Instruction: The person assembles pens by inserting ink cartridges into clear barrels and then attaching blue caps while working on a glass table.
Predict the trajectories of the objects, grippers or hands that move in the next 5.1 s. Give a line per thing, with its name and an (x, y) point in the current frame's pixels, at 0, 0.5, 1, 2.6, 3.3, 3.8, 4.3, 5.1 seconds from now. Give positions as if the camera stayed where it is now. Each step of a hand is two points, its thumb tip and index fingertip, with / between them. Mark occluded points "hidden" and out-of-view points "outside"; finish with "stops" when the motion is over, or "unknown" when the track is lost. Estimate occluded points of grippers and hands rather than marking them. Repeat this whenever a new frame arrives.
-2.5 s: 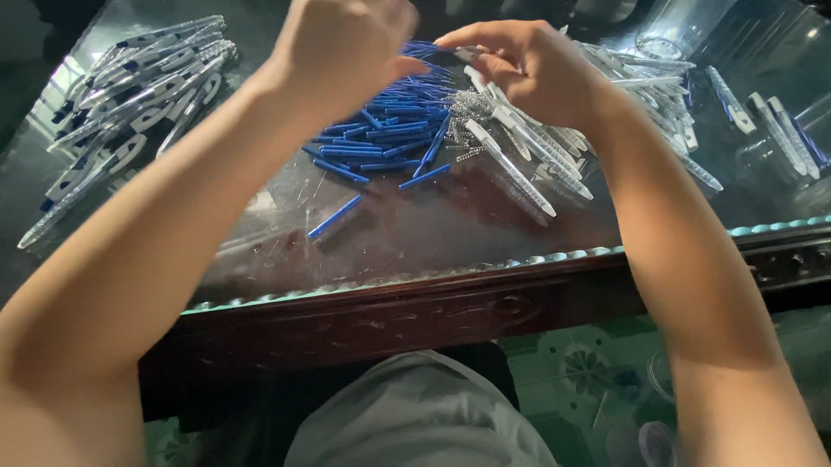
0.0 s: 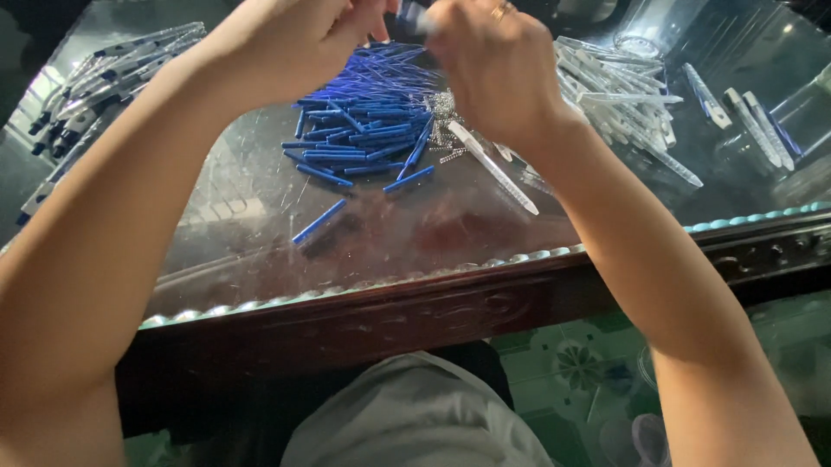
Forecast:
clear pen barrel: (418, 18) (424, 50) (416, 77) (514, 45) hidden hidden hidden hidden
clear pen barrel: hidden hidden hidden hidden (170, 139) (329, 76) (435, 35) (472, 77)
left hand: (381, 8)/(392, 19) (394, 47)/(372, 51) (404, 78)/(381, 119) (221, 38)/(216, 17) (202, 104)/(173, 83) (351, 45)/(339, 27) (410, 30)/(360, 55) (375, 92)/(336, 131)
right hand: (438, 37)/(445, 28) (433, 55)/(455, 73) (414, 85)/(404, 62) (476, 79)/(459, 75) (485, 40)/(487, 21) (418, 73)/(397, 35) (446, 43)/(427, 44) (459, 81)/(416, 81)

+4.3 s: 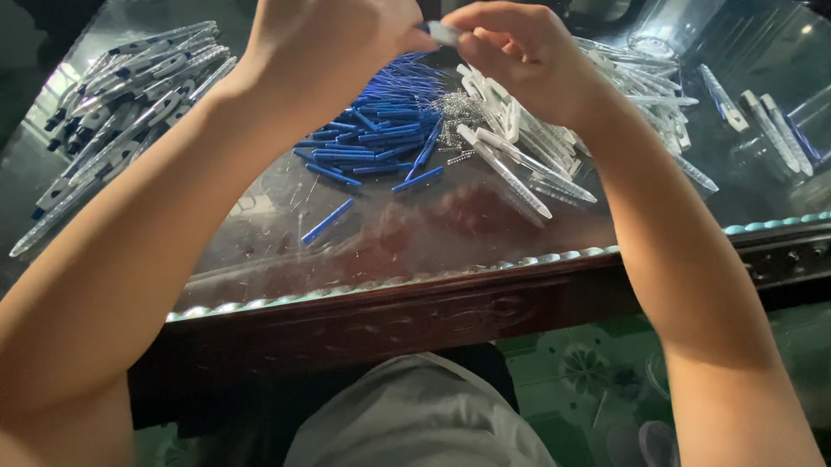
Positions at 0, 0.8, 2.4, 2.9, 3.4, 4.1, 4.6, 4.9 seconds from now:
clear pen barrel: (445, 34) (482, 76) (520, 91) hidden hidden hidden hidden hidden
clear pen barrel: hidden hidden hidden (375, 37) (438, 59) (457, 64) (491, 47) (496, 57)
left hand: (420, 28)/(370, 54) (384, 91)/(344, 130) (201, 75)/(179, 72) (351, 44)/(349, 39) (391, 45)/(379, 42) (433, 60)/(382, 71) (359, 72)/(339, 104) (387, 101)/(339, 88)
right hand: (457, 42)/(437, 42) (469, 80)/(425, 79) (531, 55)/(515, 47) (425, 72)/outside (445, 60)/(440, 68) (437, 77)/(427, 54) (489, 55)/(455, 36) (479, 66)/(443, 51)

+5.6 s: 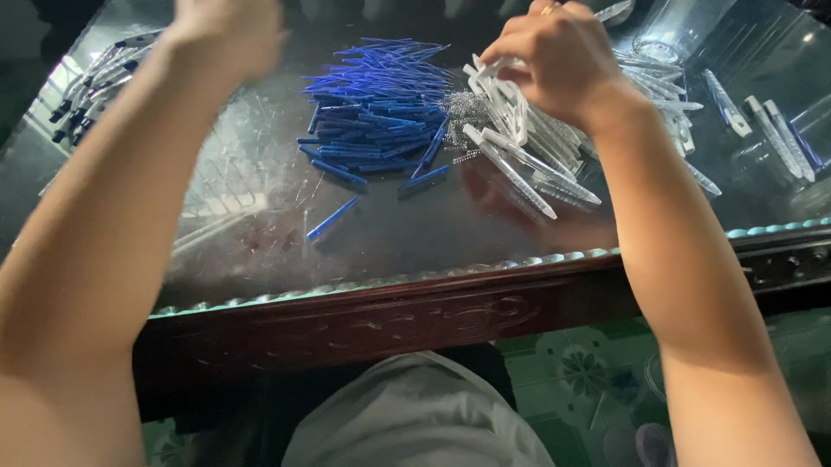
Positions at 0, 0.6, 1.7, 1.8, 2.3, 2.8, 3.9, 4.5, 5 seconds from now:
clear pen barrel: hidden hidden (422, 52) (455, 73) (437, 62) (464, 64) (554, 52) hidden hidden
left hand: (280, 40)/(249, 48) (220, 91)/(199, 71) (370, 42)/(379, 57) (409, 59)/(409, 69) (425, 67)/(391, 62) (413, 55)/(375, 94) (293, 24)/(303, 42) (204, 75)/(196, 80) unknown
right hand: (499, 75)/(483, 61) (521, 55)/(493, 27) (429, 71)/outside (426, 74)/outside (447, 64)/(429, 58) (461, 73)/(426, 49) (498, 81)/(470, 67) (509, 64)/(507, 42) (460, 42)/(465, 45)

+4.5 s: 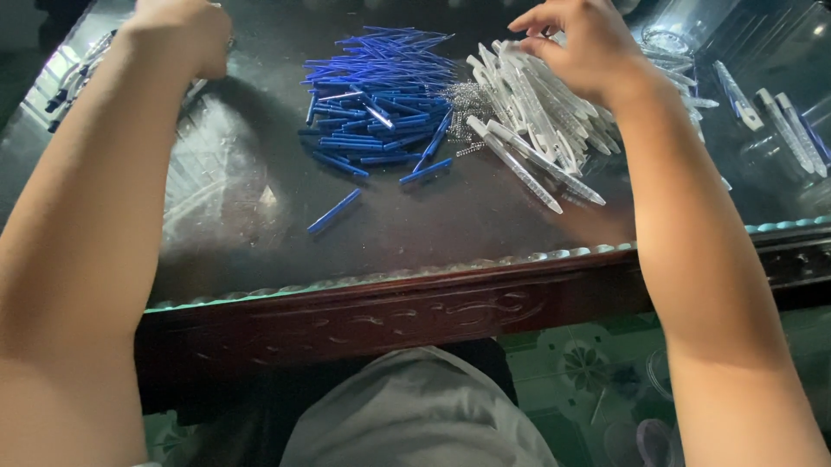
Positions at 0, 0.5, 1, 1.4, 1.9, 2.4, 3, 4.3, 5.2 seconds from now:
clear pen barrel: hidden hidden (449, 24) (471, 57) (479, 60) (547, 34) (528, 44) hidden hidden
clear pen barrel: hidden hidden hidden hidden hidden hidden (153, 123) (445, 101) (499, 61)
blue plastic pen tube: hidden hidden hidden hidden hidden hidden hidden (400, 97) (299, 152)
right hand: (516, 50)/(514, 28) (468, 25)/(472, 28) (472, 27)/(448, 54) (502, 70)/(436, 18) (484, 67)/(431, 44) (521, 52)/(482, 52) (523, 51)/(492, 25) (433, 101)/(399, 82) (486, 63)/(472, 55)

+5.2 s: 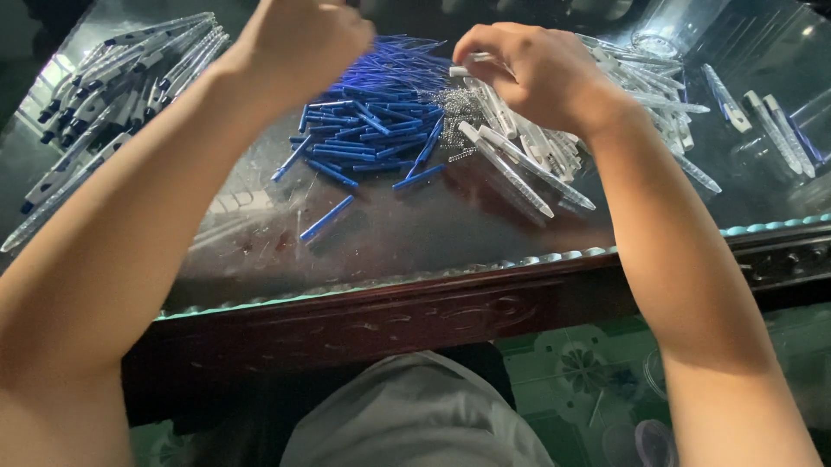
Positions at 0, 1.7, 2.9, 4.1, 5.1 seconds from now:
clear pen barrel: hidden (426, 48) (449, 57) (487, 53) (511, 24)
blue plastic pen tube: hidden hidden (401, 50) (327, 139) (327, 139)
left hand: (343, 45)/(337, 52) (406, 41)/(374, 4) (404, 68)/(391, 44) (393, 92)/(310, 45) (182, 53)/(176, 60)
right hand: (474, 72)/(461, 65) (444, 60)/(427, 66) (439, 73)/(416, 43) (481, 67)/(446, 52) (533, 31)/(488, 3)

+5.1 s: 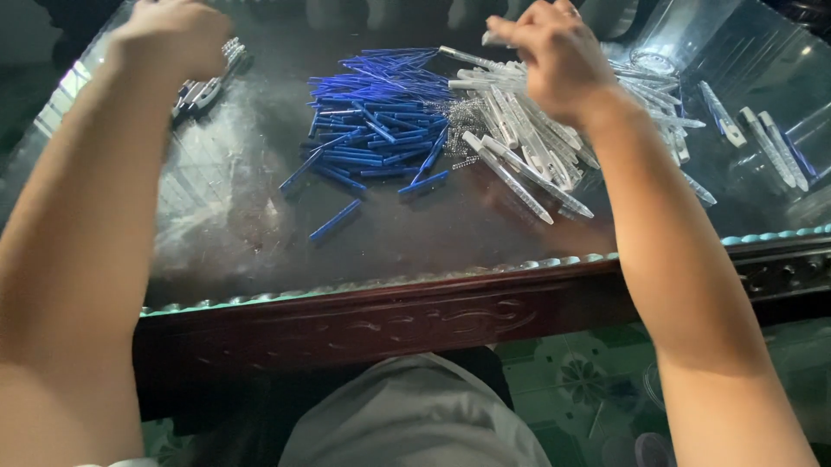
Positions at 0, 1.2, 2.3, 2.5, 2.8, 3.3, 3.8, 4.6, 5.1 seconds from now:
clear pen barrel: hidden (420, 40) (448, 63) (483, 53) (468, 66) (495, 69) (551, 44) hidden hidden
left hand: (199, 60)/(193, 67) (395, 45)/(401, 42) (378, 53)/(363, 91) (353, 77)/(346, 97) (396, 91)/(376, 54) (326, 44)/(346, 37) (224, 54)/(239, 55) (207, 73)/(199, 75) (390, 61)/(365, 54)
right hand: (533, 45)/(491, 19) (385, 46)/outside (434, 75)/(403, 55) (459, 67)/(439, 55) (435, 74)/(410, 65) (472, 82)/(460, 79) (516, 62)/(490, 54) (473, 53)/(468, 24) (410, 76)/(401, 69)

